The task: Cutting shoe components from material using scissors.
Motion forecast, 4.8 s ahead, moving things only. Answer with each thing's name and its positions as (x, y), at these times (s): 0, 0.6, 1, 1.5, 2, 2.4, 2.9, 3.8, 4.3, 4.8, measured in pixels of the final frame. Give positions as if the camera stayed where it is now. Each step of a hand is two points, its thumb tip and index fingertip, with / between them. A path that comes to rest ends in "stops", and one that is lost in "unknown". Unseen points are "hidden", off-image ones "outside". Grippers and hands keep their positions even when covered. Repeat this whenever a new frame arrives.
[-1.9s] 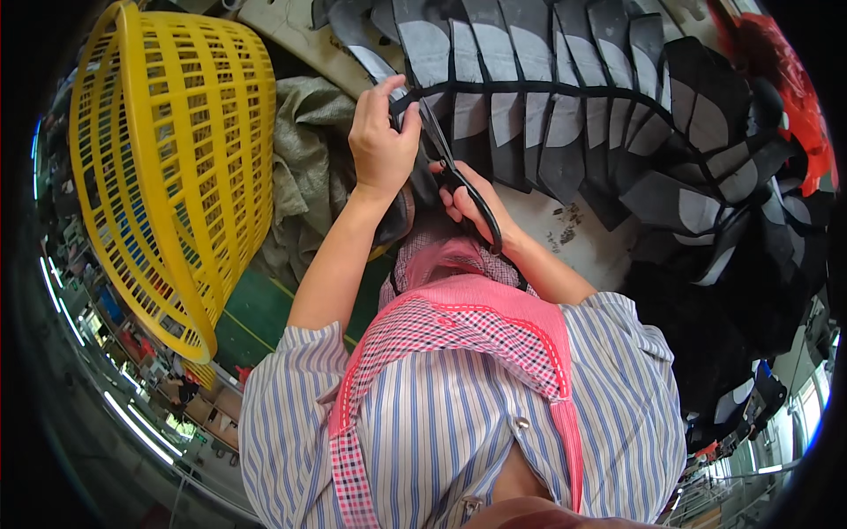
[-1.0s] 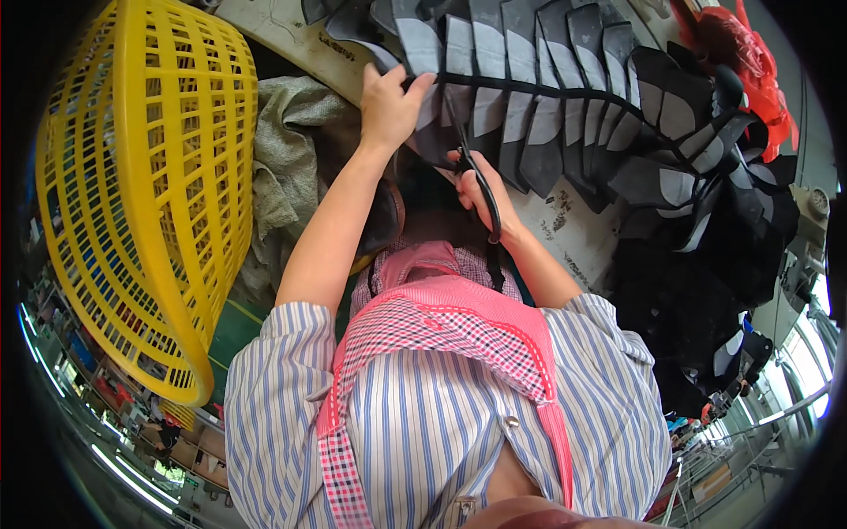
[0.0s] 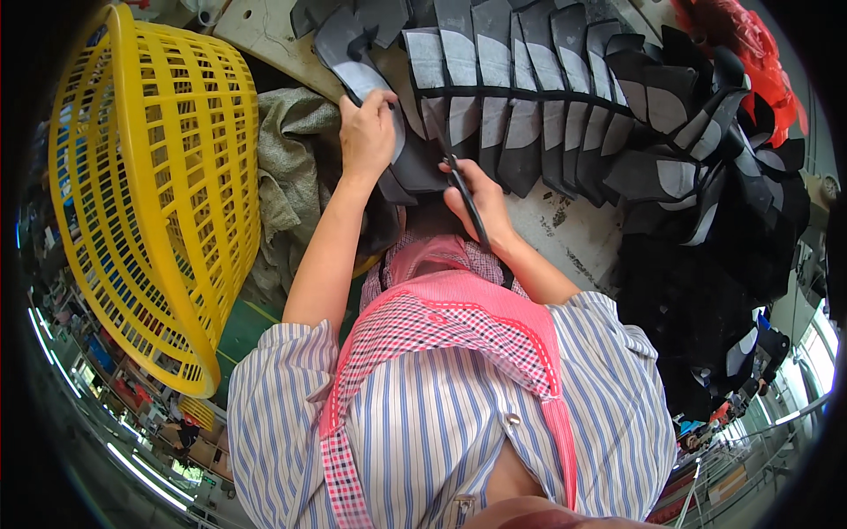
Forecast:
black scissors: (454, 169) (460, 161) (459, 163) (479, 187) (488, 182) (488, 174) (484, 171) (489, 154) (518, 169) (494, 161)
linked strip of black and grey shoe pieces: (549, 97) (557, 100) (549, 94) (555, 103) (562, 104) (574, 108) (581, 107) (599, 92) (599, 92) (586, 111)
bunch of black and grey shoe pieces: (375, 95) (389, 90) (388, 86) (381, 97) (384, 106) (412, 102) (420, 93) (433, 45) outside outside
left hand: (400, 102)/(391, 82) (443, 109)/(416, 104) (436, 102)/(402, 82) (418, 114)/(412, 102) (424, 118)/(414, 106) (467, 119)/(442, 117) (468, 110)/(440, 108) (431, 24)/(428, 7) outside (474, 111)/(464, 60)
right hand: (443, 191)/(453, 168) (455, 180)/(450, 173) (444, 180)/(470, 153) (470, 197)/(464, 181) (476, 200)/(483, 177) (484, 188)/(478, 179) (475, 189)/(479, 174) (475, 170)/(479, 149) (511, 176)/(506, 162) (498, 176)/(474, 164)

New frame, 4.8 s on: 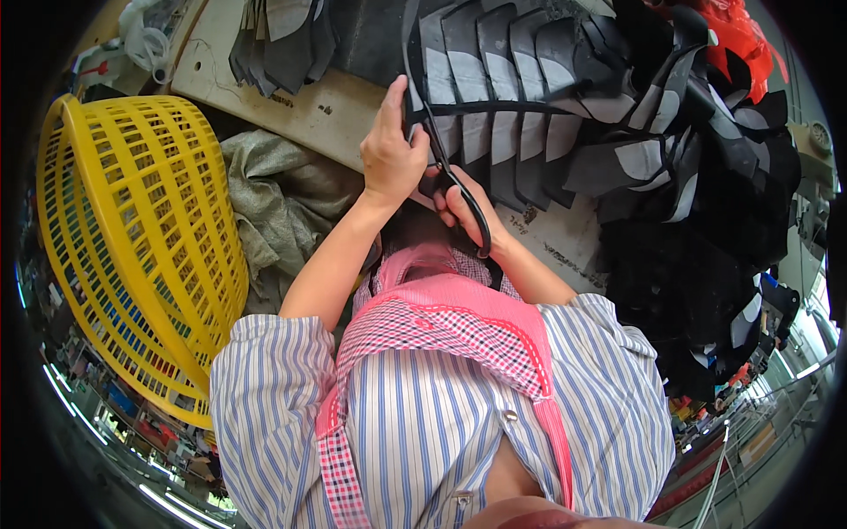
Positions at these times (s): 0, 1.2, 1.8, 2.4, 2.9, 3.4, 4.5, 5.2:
black scissors: (446, 172) (494, 206) (513, 203) (498, 197) (693, 114) hidden (412, 216) (428, 214)
linked strip of black and grey shoe pieces: (523, 108) (573, 119) (573, 119) (573, 119) (580, 122) (475, 108) (503, 138) (508, 138)
bunch of black and grey shoe pieces: (414, 106) (399, 116) (455, 107) outside outside hidden hidden hidden
left hand: (419, 126)/(397, 79) (425, 134)/(427, 116) (463, 115)/(470, 103) (323, 25)/outside (473, 137)/(455, 118) (128, 65)/(130, 42) (343, 156)/(327, 156) (386, 158)/(367, 150)
right hand: (449, 188)/(431, 176) (481, 216)/(481, 200) (507, 212)/(496, 197) (490, 231)/(495, 184) (673, 114)/(706, 115) unknown

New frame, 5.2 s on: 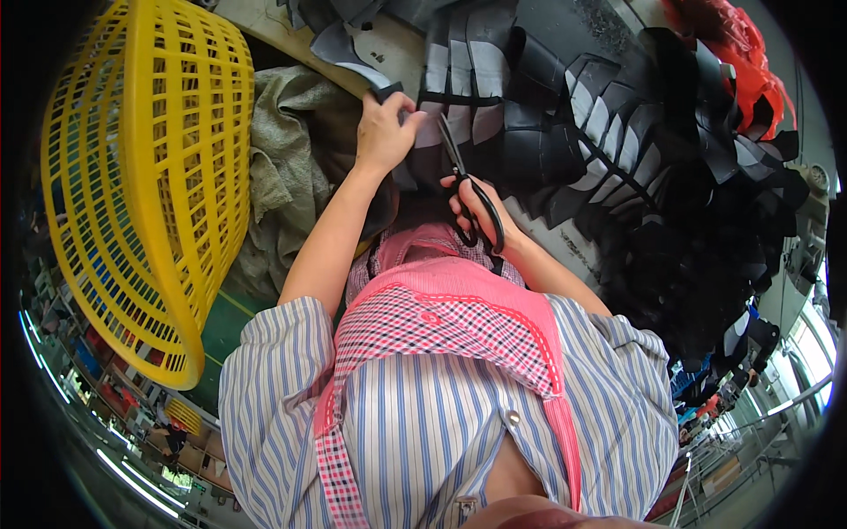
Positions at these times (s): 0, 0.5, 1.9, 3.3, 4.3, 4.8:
black scissors: (462, 180) (452, 170) (474, 161) (496, 215) (456, 173) (505, 207)
linked strip of black and grey shoe pieces: (549, 122) (566, 130) (604, 154) (580, 154) stops
bunch of black and grey shoe pieces: (380, 90) (391, 106) (441, 100) outside outside hidden
black and grey shoe piece: hidden hidden hidden (469, 65) (453, 94) outside
left hand: (428, 118)/(409, 108) (415, 137)/(410, 132) (447, 119)/(435, 109) (461, 88)/(450, 96) (449, 114)/(442, 106) (420, 27)/(451, 1)
right hand: (463, 178)/(447, 184) (449, 180)/(442, 185) (463, 165)/(460, 163) (482, 228)/(471, 229) (455, 174)/(434, 194) (497, 216)/(492, 223)

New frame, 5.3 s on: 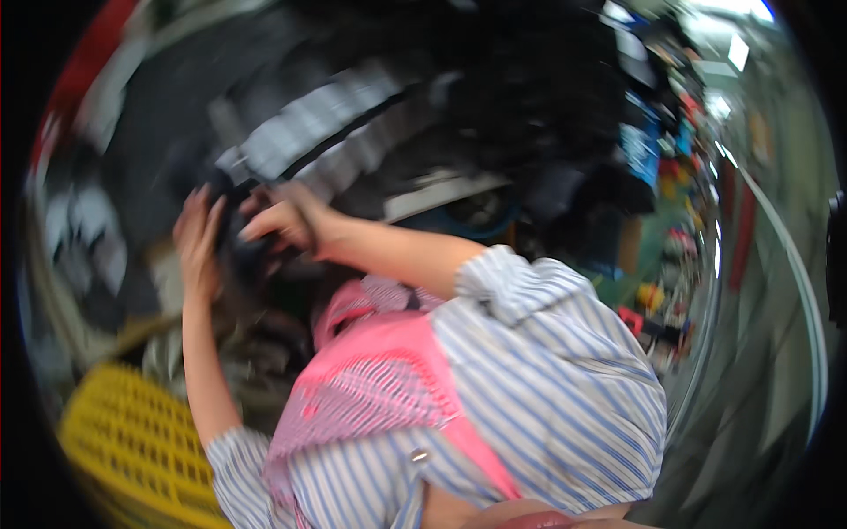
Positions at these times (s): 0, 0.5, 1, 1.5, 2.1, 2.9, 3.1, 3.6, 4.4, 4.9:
black scissors: (271, 201) (277, 152) (298, 275) (288, 279) (273, 266) (296, 270) (289, 254) (278, 244) (294, 257) (309, 237)
linked strip of black and grey shoe pieces: (331, 139) (338, 130) (288, 171) (291, 171) (290, 168) (311, 152) (314, 149) (312, 142) stops
bunch of black and grey shoe pieces: hidden hidden (214, 240) (217, 241) (205, 236) (209, 227) (206, 225) (200, 215) (126, 240) (117, 242)
left hand: (217, 238)/(217, 200) (208, 222)/(194, 201) (232, 248)/(215, 247) (230, 253)/(212, 249) (228, 251)/(207, 235) (234, 236)/(224, 237) (234, 233)/(224, 237) (225, 222)/(213, 225) (140, 243)/(115, 239) (254, 202)/(231, 188)
right hand: (244, 236)/(241, 215) (264, 180)/(264, 187) (316, 284)/(314, 294) (292, 284)/(305, 302) (270, 289)/(293, 283) (302, 280)/(309, 289) (294, 263)/(301, 280) (275, 250)/(289, 274) (296, 261)/(304, 277) (308, 248)/(317, 259)

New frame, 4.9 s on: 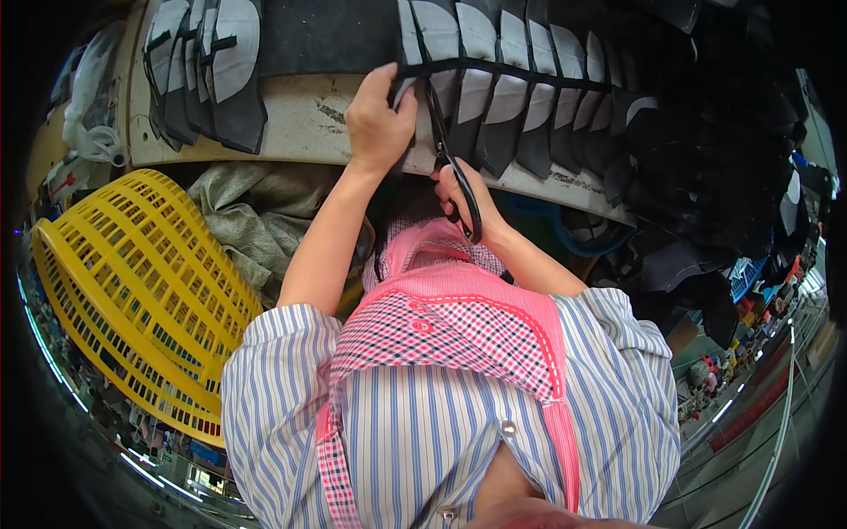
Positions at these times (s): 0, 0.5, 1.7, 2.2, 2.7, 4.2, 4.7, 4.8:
black scissors: (445, 156) (438, 145) (456, 31) (517, 87) (680, 118) (816, 200) (754, 171) (722, 161)
linked strip of black and grey shoe pieces: (516, 71) (518, 70) (550, 75) (554, 71) (531, 50) (611, 44) (503, 49) (470, 46)
black and grey shoe piece: (409, 69) (408, 67) (339, 25) (239, 58) (239, 58) hidden hidden hidden
left hand: (411, 90)/(396, 63) (410, 89)/(391, 59) (349, 31)/outside (452, 64)/(414, 22) (410, 8)/(387, 29) (153, 95)/(154, 104) (215, 128)/(222, 135) (219, 116)/(226, 126)
right hand: (440, 166)/(437, 180) (426, 160)/(431, 168) (447, 72)/(487, 50) (493, 103)/(498, 108) (639, 128)/(682, 136) (809, 198)/(821, 212) (803, 131)/(814, 145) (789, 123)/(800, 134)

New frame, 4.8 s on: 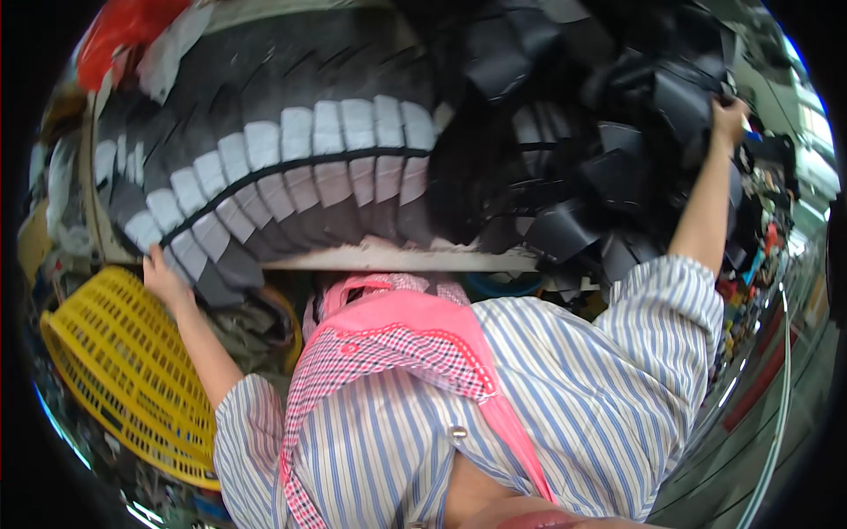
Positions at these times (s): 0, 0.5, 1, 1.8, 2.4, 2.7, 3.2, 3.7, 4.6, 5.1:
black scissors: (567, 197) (313, 251) (234, 287) (251, 277) (248, 277) (260, 268) (279, 265) (260, 265) (286, 257) (280, 264)
linked strip of black and grey shoe pieces: (291, 165) (270, 171) (245, 209) (271, 188) (262, 193) (267, 190) (277, 188) (274, 191) (298, 177) (306, 171)
bunch of black and grey shoe pieces: hidden (179, 232) (184, 257) (186, 246) (179, 248) (171, 251) (184, 227) (177, 236) (161, 218) (161, 218)
black and grey shoe piece: hidden hidden hidden hidden hidden hidden hidden hidden (224, 209) (151, 231)
left hand: (154, 242)/(162, 246) (194, 239)/(188, 236) (197, 267)/(179, 258) (214, 256)/(204, 262) (205, 259)/(192, 246) (188, 264)/(186, 254) (228, 239)/(214, 245) (214, 245)/(202, 250) (248, 229)/(228, 208) (142, 211)/(124, 192)
right hand: (719, 92)/(736, 99) (302, 280)/(313, 250) (230, 296)/(247, 305) (245, 291)/(262, 293) (239, 293)/(264, 296) (253, 286)/(273, 291) (274, 284)/(291, 284) (251, 277)/(277, 281) (279, 273)/(294, 274) (279, 276)/(296, 282)

